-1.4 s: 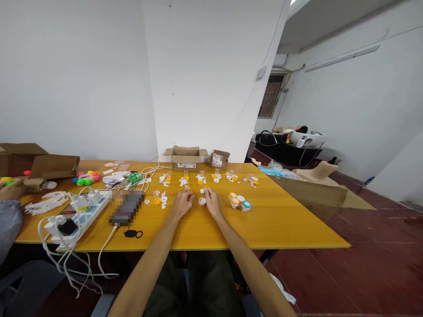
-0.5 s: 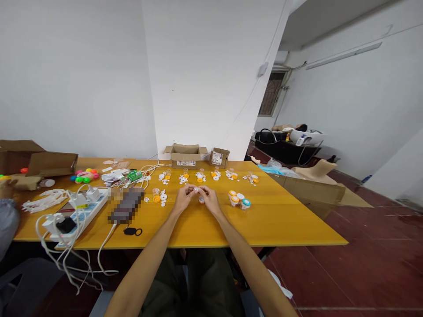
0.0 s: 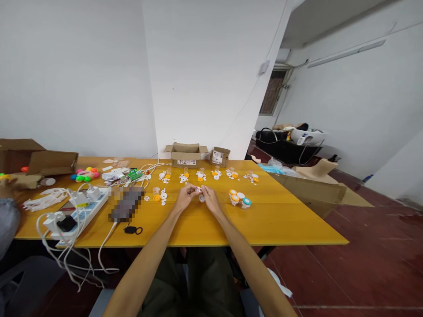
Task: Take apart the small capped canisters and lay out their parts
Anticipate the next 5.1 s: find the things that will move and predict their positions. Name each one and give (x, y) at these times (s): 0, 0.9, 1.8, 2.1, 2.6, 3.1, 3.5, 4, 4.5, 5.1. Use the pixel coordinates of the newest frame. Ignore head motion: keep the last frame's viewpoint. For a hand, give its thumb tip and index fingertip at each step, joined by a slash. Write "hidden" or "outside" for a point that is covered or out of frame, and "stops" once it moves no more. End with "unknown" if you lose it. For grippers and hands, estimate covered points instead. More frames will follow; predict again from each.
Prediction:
white round canister insert: (202, 199) (202, 199) (204, 193) (210, 195) (207, 196) hidden hidden hidden hidden hidden
left hand: (200, 192)/(199, 191) (186, 194)/(191, 193) (198, 197)/(202, 193) (200, 201)/(205, 200) (201, 200)/(203, 200) (200, 200)/(202, 203) (200, 202)/(200, 203) (194, 197)/(196, 199) (192, 195)/(196, 196) (202, 201)/(203, 202)
right hand: (200, 185)/(199, 195) (196, 191)/(196, 191) (199, 196)/(200, 193) (207, 198)/(205, 195) (202, 197)/(199, 198) stops

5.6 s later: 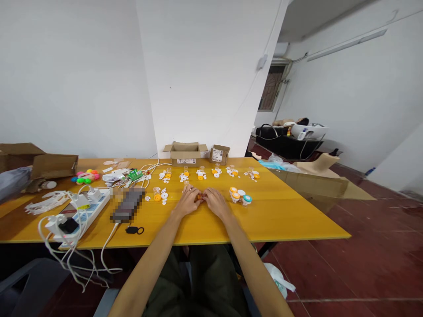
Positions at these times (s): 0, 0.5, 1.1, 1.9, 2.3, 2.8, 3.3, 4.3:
orange canister cap: (201, 197) (199, 197) (199, 192) (199, 193) (201, 193) (206, 197) (211, 193) (191, 192)
left hand: (202, 200)/(202, 199) (199, 199)/(202, 198) (200, 195)/(202, 192) (197, 193)/(200, 196) (199, 191)/(201, 195) (196, 193)/(201, 196) (189, 189)/(196, 187) (184, 184)/(188, 181)
right hand: (204, 197)/(201, 199) (205, 192)/(202, 194) (202, 190)/(199, 191) (198, 194)/(196, 194) (200, 195)/(198, 195) (201, 198)/(200, 198) (209, 193)/(205, 192) (186, 198)/(187, 186)

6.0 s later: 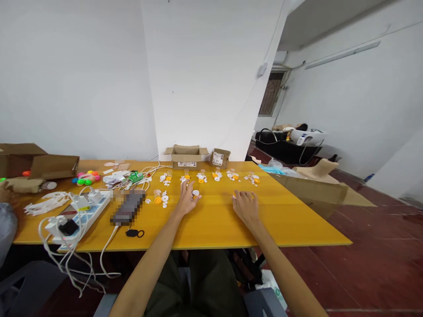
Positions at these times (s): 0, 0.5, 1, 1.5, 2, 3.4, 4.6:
orange canister cap: (226, 194) (219, 195) (211, 195) (209, 197) (209, 198) (210, 199) (223, 193)
clear canister cup: (224, 197) (215, 197) (206, 196) (205, 197) (205, 197) (206, 196) (212, 185)
white round canister insert: hidden hidden hidden hidden hidden (208, 198) (219, 190)
left hand: (198, 196)/(196, 183) (198, 196)/(202, 184) (206, 200)/(210, 196) (204, 194)/(207, 197) (206, 196)/(206, 199) (203, 193)/(204, 199) (209, 189)/(213, 190)
right hand: (234, 196)/(231, 196) (238, 197)/(234, 193) (206, 194)/(207, 198) (204, 200)/(206, 199) (205, 201)/(208, 197) (207, 202)/(209, 198) (218, 192)/(221, 192)

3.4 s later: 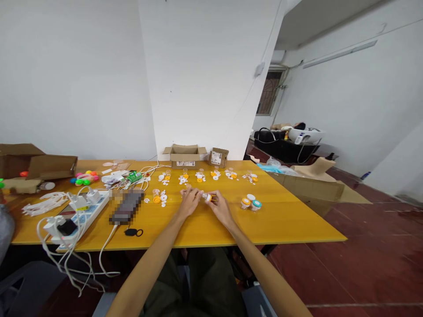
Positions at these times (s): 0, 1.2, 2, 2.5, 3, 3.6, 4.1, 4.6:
orange canister cap: (209, 198) (222, 192) (211, 199) (210, 201) (218, 201) (223, 203) (227, 204) (227, 204)
clear canister cup: (204, 195) (211, 184) (211, 187) stops
white round canister insert: (207, 197) (217, 189) (208, 200) (209, 200) hidden hidden hidden hidden
left hand: (202, 192)/(203, 198) (208, 189)/(211, 189) (207, 196)/(212, 198) (207, 197)/(212, 200) (205, 195)/(209, 196) (207, 195)/(210, 193) (207, 192)/(207, 190) (209, 194)/(210, 193)
right hand: (205, 201)/(207, 197) (217, 191)/(219, 191) (206, 200)/(208, 198) (206, 202)/(208, 201) (218, 204)/(215, 202) (211, 199)/(207, 195) (206, 190)/(203, 193) (208, 191)/(207, 199)

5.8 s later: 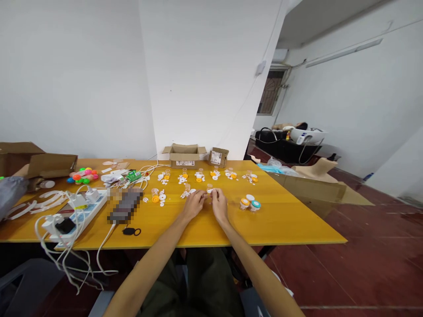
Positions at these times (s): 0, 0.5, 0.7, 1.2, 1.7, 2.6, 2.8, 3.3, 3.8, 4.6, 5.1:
left hand: (204, 197)/(209, 196) (203, 199)/(208, 197) (202, 198)/(208, 194) (203, 200)/(209, 197) (191, 202)/(197, 199) (200, 197)/(204, 197) (202, 199)/(204, 199) (198, 195)/(200, 196) (200, 195)/(201, 201) (203, 201)/(206, 200) (201, 200)/(204, 200)
right hand: (213, 189)/(210, 195) (216, 189)/(212, 190) (216, 190)/(213, 191) (215, 191)/(213, 192) (210, 193)/(208, 194) (202, 196)/(201, 198) (202, 195)/(201, 198) (200, 197)/(200, 200) (201, 197)/(199, 199) (203, 199)/(201, 205) (211, 192)/(209, 196)

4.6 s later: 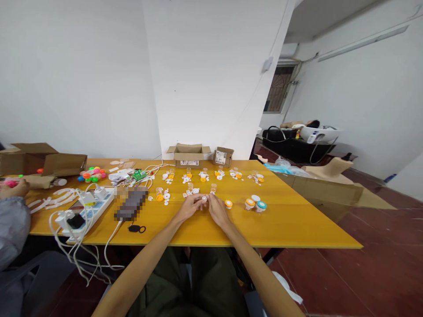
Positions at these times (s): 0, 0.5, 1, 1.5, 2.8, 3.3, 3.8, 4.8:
orange canister cap: (229, 204) (229, 204) (229, 204) (224, 202) (215, 198) (217, 199) (219, 197) (223, 195)
white round canister insert: hidden hidden hidden (221, 204) (213, 199) (212, 194) (211, 194) (211, 199)
right hand: (207, 198)/(205, 204) (215, 192)/(213, 195) (220, 189)/(219, 193) (223, 204)/(219, 202) (214, 195)/(211, 197) (215, 194)/(214, 195) (215, 196)/(214, 195) (221, 191)/(220, 191)

